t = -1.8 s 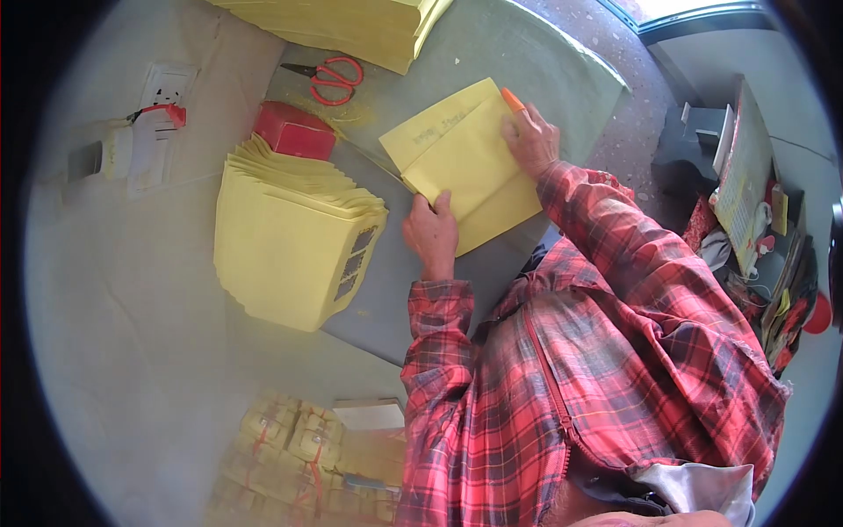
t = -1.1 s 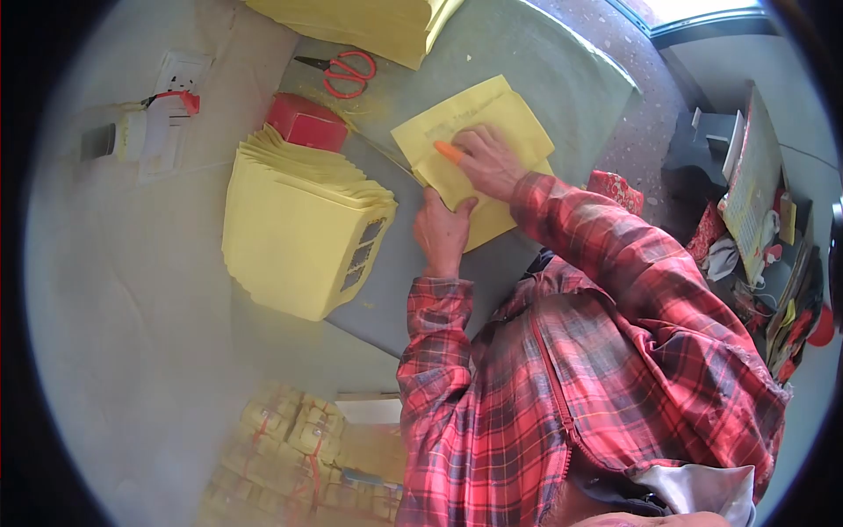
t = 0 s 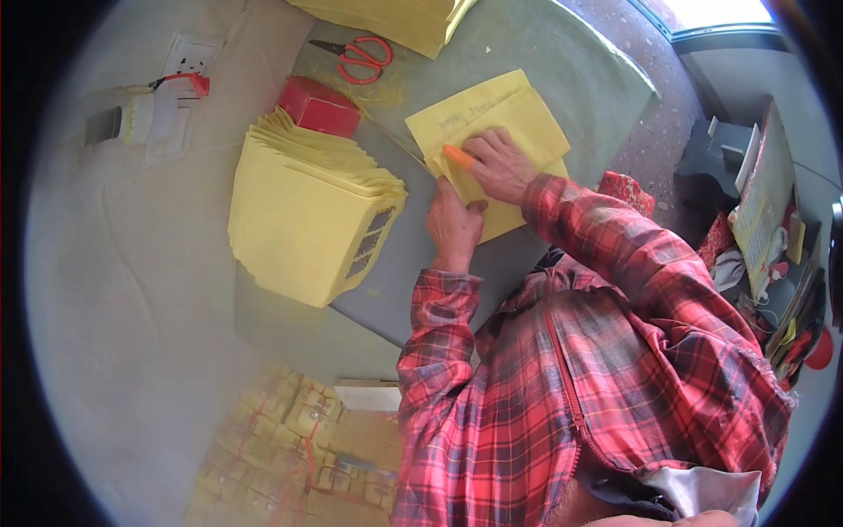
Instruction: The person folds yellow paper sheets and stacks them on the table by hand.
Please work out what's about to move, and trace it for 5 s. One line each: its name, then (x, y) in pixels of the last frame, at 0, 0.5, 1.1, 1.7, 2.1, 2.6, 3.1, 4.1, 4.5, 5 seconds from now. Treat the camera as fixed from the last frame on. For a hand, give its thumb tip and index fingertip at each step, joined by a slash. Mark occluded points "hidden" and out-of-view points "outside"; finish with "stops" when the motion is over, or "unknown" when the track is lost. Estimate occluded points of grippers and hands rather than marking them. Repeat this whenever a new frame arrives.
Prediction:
yellow paper sheet: (514, 129) (499, 153) (324, 275) (300, 236) (303, 229) stops
yellow paper sheet: (461, 109) (461, 109) (461, 109) (461, 109) (490, 155) (487, 152) (495, 149) (504, 147) (503, 150) (502, 169)
left hand: (478, 203)/(452, 189) (477, 206)/(461, 197) (341, 321)/(338, 324) (334, 280)/(306, 275) (383, 286)/(364, 281) (472, 218)/(444, 199) (471, 232)/(428, 199) (486, 205)/(476, 198) (492, 209)/(481, 204) (485, 213)/(481, 206)
right hand: (470, 167)/(450, 149) (567, 107)/(557, 82) (398, 232)/(372, 181) (373, 211)/(368, 174) (520, 220)/(500, 187) (553, 224)/(534, 193) (567, 193)/(541, 166) (571, 165)/(579, 171) (571, 172)/(579, 178) (563, 159)/(567, 161)

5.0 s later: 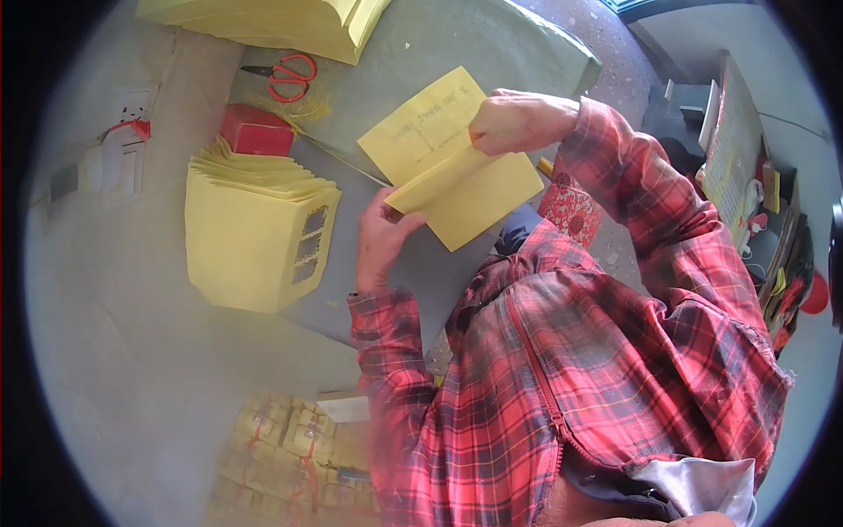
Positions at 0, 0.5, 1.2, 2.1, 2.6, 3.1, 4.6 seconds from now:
yellow paper sheet: (437, 161) (429, 130) (427, 129) (424, 130) (444, 114) (445, 108) (259, 259)
yellow paper sheet: (485, 204) (485, 204) (485, 204) (485, 204) (485, 204) (485, 204) (438, 168)
left hand: (418, 207)/(415, 201) (406, 173)/(399, 180) (401, 164)/(390, 182) (421, 183)/(394, 182) (424, 180)/(394, 173) (422, 183)/(395, 172) (262, 318)/(273, 321)
right hand: (488, 138)/(494, 140) (474, 90)/(472, 72) (473, 82)/(474, 75) (430, 129)/(409, 113) (395, 152)/(372, 134) (400, 148)/(376, 133) (471, 223)/(430, 197)

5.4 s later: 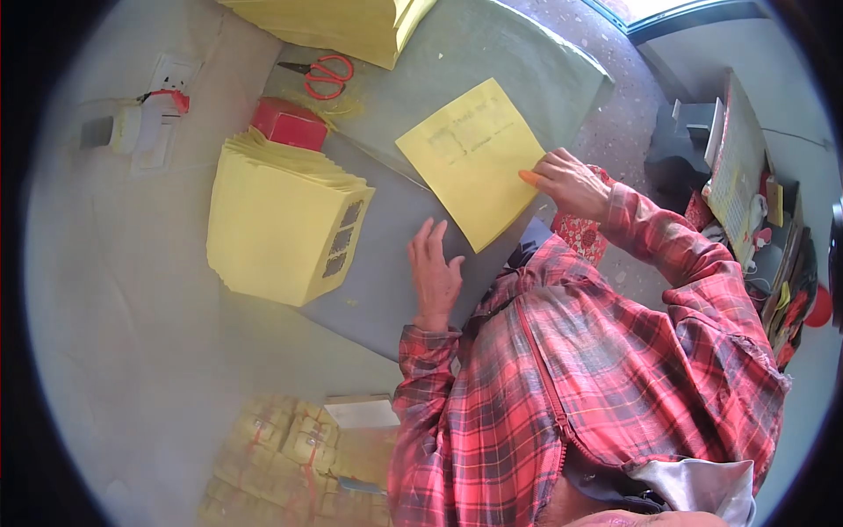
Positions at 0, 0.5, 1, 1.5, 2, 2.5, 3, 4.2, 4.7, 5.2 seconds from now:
yellow paper sheet: (472, 161) (476, 140) (469, 139) (468, 142) (482, 128) (487, 120) (486, 126) (512, 148) (300, 245) (291, 229)
left hand: (452, 251)/(445, 226) (461, 198)/(448, 199) (452, 177)/(439, 190) (451, 175)/(438, 188) (452, 176)/(442, 191) (464, 182)/(440, 181) (466, 191)/(437, 182) (495, 213)/(485, 202) (289, 313)/(287, 307) (282, 311)/(283, 311)
right hand: (546, 191)/(524, 176) (530, 111)/(515, 97) (510, 100)/(515, 97) (511, 104)/(510, 96) (449, 141)/(429, 119) (454, 145)/(431, 128) (442, 164)/(422, 146) (554, 111)/(547, 84) (385, 237)/(349, 193) (481, 202)/(460, 181)

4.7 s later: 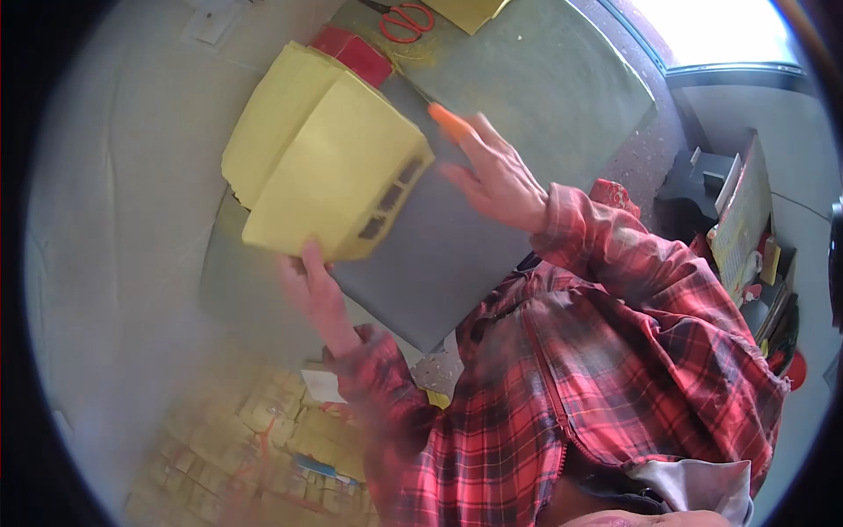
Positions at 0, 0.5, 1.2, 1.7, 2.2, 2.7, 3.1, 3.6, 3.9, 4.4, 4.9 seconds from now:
yellow paper sheet: (339, 171) (331, 154) (340, 162) stops
left hand: (309, 241)/(306, 235) (296, 240)/(296, 242) (463, 307)/(461, 300) (495, 326)/(490, 322) (494, 306)/(487, 308) (466, 296)/(464, 303) (423, 308)/(425, 318) (389, 294)/(393, 309) (415, 311)/(422, 320) (449, 330)/(446, 328) (415, 298)/(393, 286)
right hand: (452, 174)/(433, 116) (527, 181)/(513, 154) (530, 188)/(516, 168) (606, 211)/(596, 202) (538, 156)/(528, 160) (508, 136)/(500, 146) (493, 134)/(482, 147) (495, 134)/(479, 146) (519, 148)/(500, 158) (562, 209)/(551, 196) (462, 186)/(443, 153)

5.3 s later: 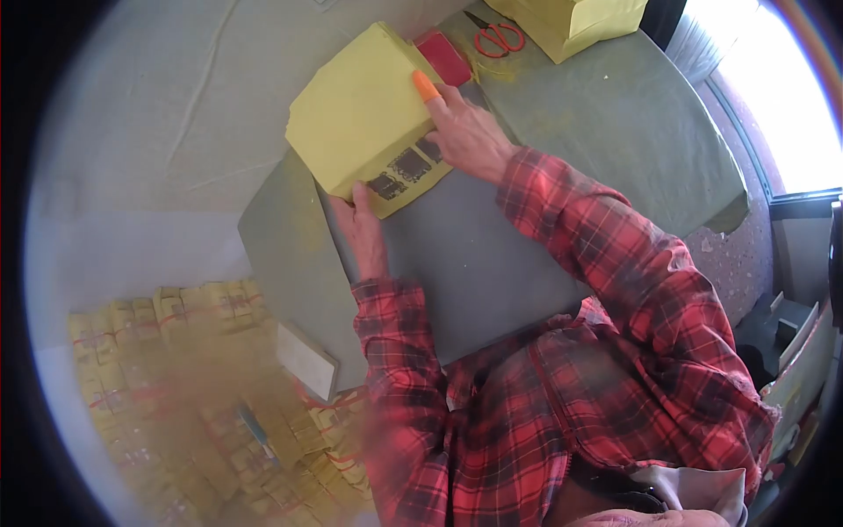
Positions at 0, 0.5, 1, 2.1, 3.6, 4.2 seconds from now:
yellow paper sheet: (371, 126) (380, 132) (360, 142) (428, 214) hidden hidden
stack of folded yellow papers: (367, 116) (369, 124) (335, 139) stops
left hand: (361, 187)/(341, 177) (395, 214)/(354, 193) (400, 239)/(350, 218) (423, 260)/(407, 230) (427, 266)/(383, 244) (426, 268)/(380, 248)
right hand: (435, 137)/(424, 78) (463, 135)/(441, 86) (397, 150)/(373, 131) (387, 138)/(362, 123) (396, 154)/(380, 144) (399, 164)/(384, 152)

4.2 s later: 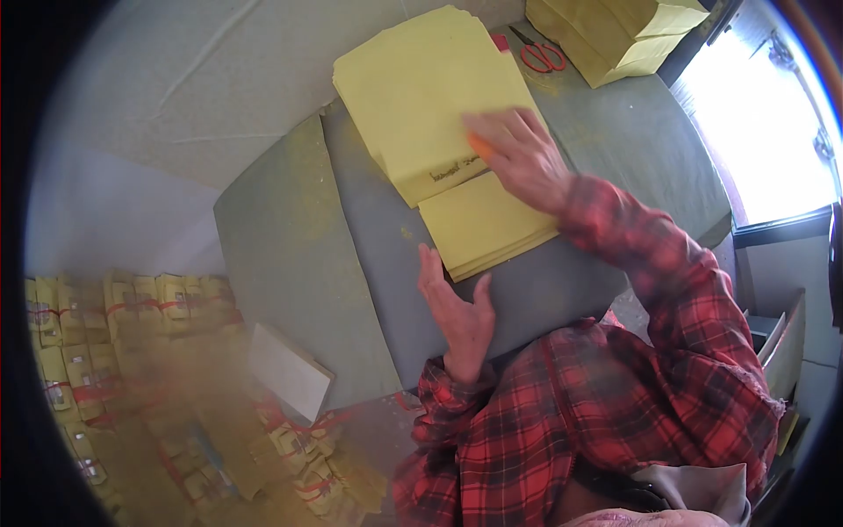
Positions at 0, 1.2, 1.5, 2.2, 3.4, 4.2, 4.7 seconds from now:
folded yellow paper sheet: hidden (443, 128) (486, 218) (475, 229) hidden hidden hidden
folded yellow paper sheet: hidden hidden hidden hidden hidden (446, 123) (470, 160)
right hand: (485, 155)/(473, 137) (473, 148)/(466, 135) (520, 250)/(501, 241) (514, 211)/(498, 188) (525, 213)/(514, 197) (536, 246)/(517, 233) (526, 200)/(509, 182)

